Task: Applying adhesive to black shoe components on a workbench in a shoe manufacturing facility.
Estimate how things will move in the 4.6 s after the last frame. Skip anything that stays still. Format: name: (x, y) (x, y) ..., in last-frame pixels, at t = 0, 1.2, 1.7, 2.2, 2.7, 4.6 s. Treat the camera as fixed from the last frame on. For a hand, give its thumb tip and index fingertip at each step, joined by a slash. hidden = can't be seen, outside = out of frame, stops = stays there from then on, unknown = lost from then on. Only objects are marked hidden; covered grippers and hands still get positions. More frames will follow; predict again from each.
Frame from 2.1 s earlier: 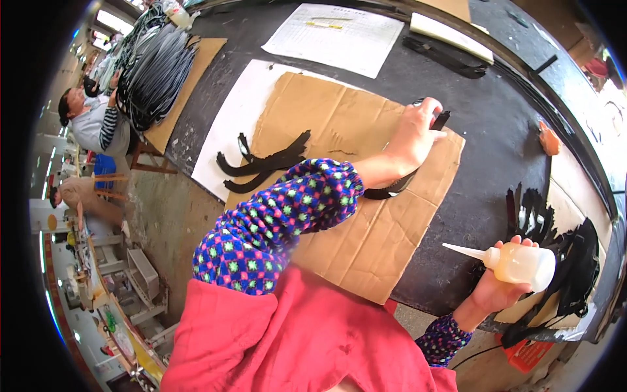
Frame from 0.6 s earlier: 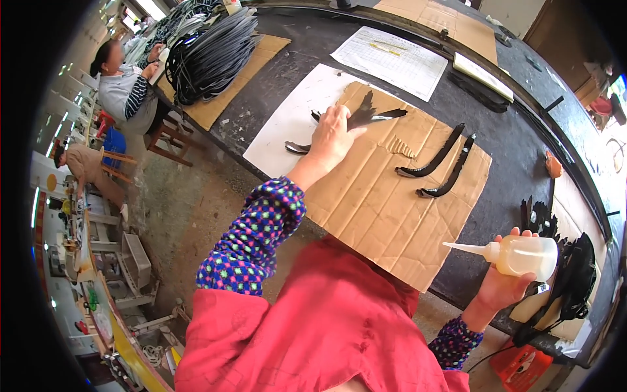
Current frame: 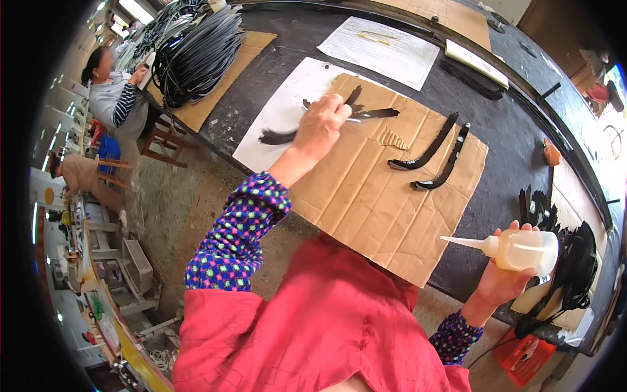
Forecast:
translucent glue squeeze bottle: (522, 251) (515, 258) (523, 268) (541, 275) (537, 266) hidden
curved black shoe strip: hidden (316, 124) (342, 90) (414, 230) (415, 234) (419, 241)
curved black shoe strip: (349, 101) (339, 132) stops
curved black shoe strip: (282, 138) (305, 137) stops
left hand: (338, 115)/(341, 112) (313, 129)/(311, 127) (344, 91)/(343, 91) (431, 231)/(429, 232) (431, 235)/(429, 236) (436, 243)/(436, 246)
right hand: (534, 273)/(535, 226) (528, 280)/(527, 234) (535, 294)/(535, 243) (552, 301)/(557, 249) (547, 293)/(553, 239) unknown

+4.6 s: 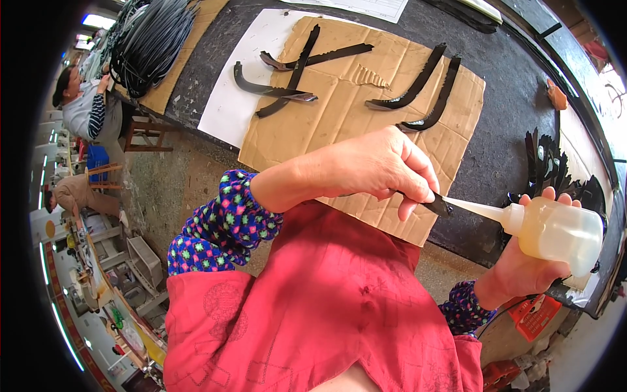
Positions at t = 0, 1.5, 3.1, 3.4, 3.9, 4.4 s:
translucent glue squeeze bottle: hidden (551, 245) (546, 211) (545, 219) (548, 236) (546, 231)
curved black shoe strip: (411, 194) (399, 184) (393, 80) stops
curved black shoe strip: (296, 76) (296, 76) hidden (293, 71) (230, 7) outside
curved black shoe strip: (263, 90) (263, 90) (263, 90) (263, 90) (221, 32) (238, 66)
left hand: (431, 198)/(432, 201) (430, 189)/(431, 190) (336, 46)/(322, 37) (305, 51)/(295, 49) outside outside

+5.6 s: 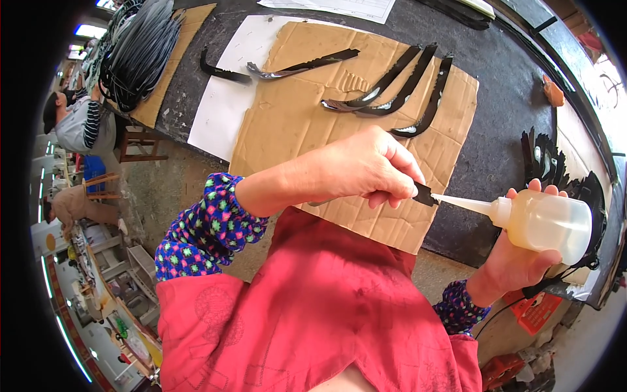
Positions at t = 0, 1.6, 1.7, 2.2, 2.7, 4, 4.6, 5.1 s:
left hand: (415, 194)/(420, 191) (422, 205)/(425, 202) (422, 203)/(424, 202) (422, 200)/(426, 198) (421, 197)/(425, 193) (436, 187)/(433, 186) (438, 188)/(436, 186) (433, 191)/(432, 190)

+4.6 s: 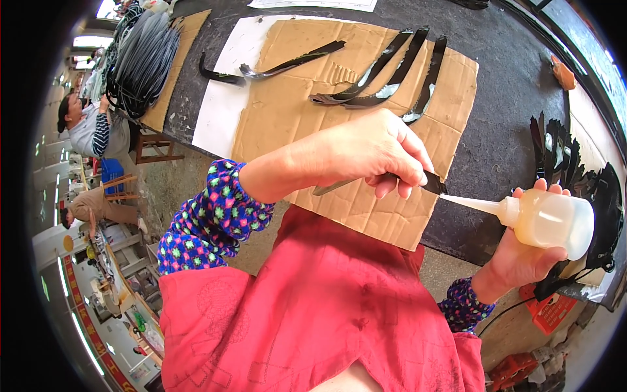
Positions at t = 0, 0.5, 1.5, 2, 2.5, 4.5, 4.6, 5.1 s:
translucent glue squeeze bottle: (550, 222) (551, 223) (554, 213) (553, 228) (536, 238) (543, 239) stops
curved black shoe strip: (387, 177) (379, 179) (438, 97) stops
curved black shoe strip: (292, 64) (292, 64) (292, 64) (321, 125) (306, 208) (320, 204) stops
left hand: (425, 180)/(427, 178) (419, 184)/(423, 182) (379, 41)/(369, 25) (345, 121)/(346, 118) (345, 209)/(348, 208) (364, 214)/(370, 210) (364, 213)/(367, 209) unknown
right hand: (564, 256)/(562, 188) (565, 256)/(564, 190) (568, 235)/(565, 190) (567, 274)/(570, 189) (544, 301)/(559, 188) stops

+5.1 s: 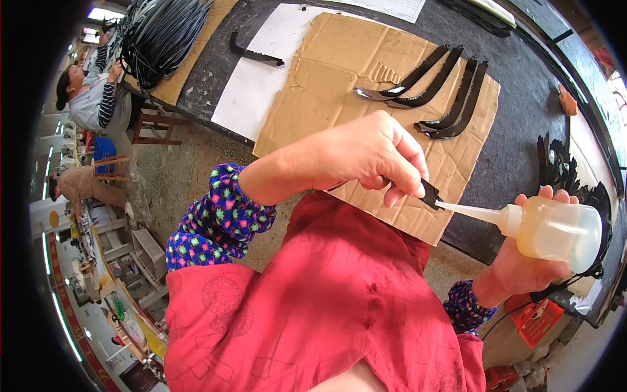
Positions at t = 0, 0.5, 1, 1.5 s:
translucent glue squeeze bottle: (555, 232) (551, 235) (550, 225) (544, 207)
curved black shoe strip: (387, 181) (386, 178) (383, 168) (390, 76)
right hand: (567, 273)/(568, 193) (563, 275)/(564, 198) (561, 272)/(566, 189) (557, 226)/(552, 185)

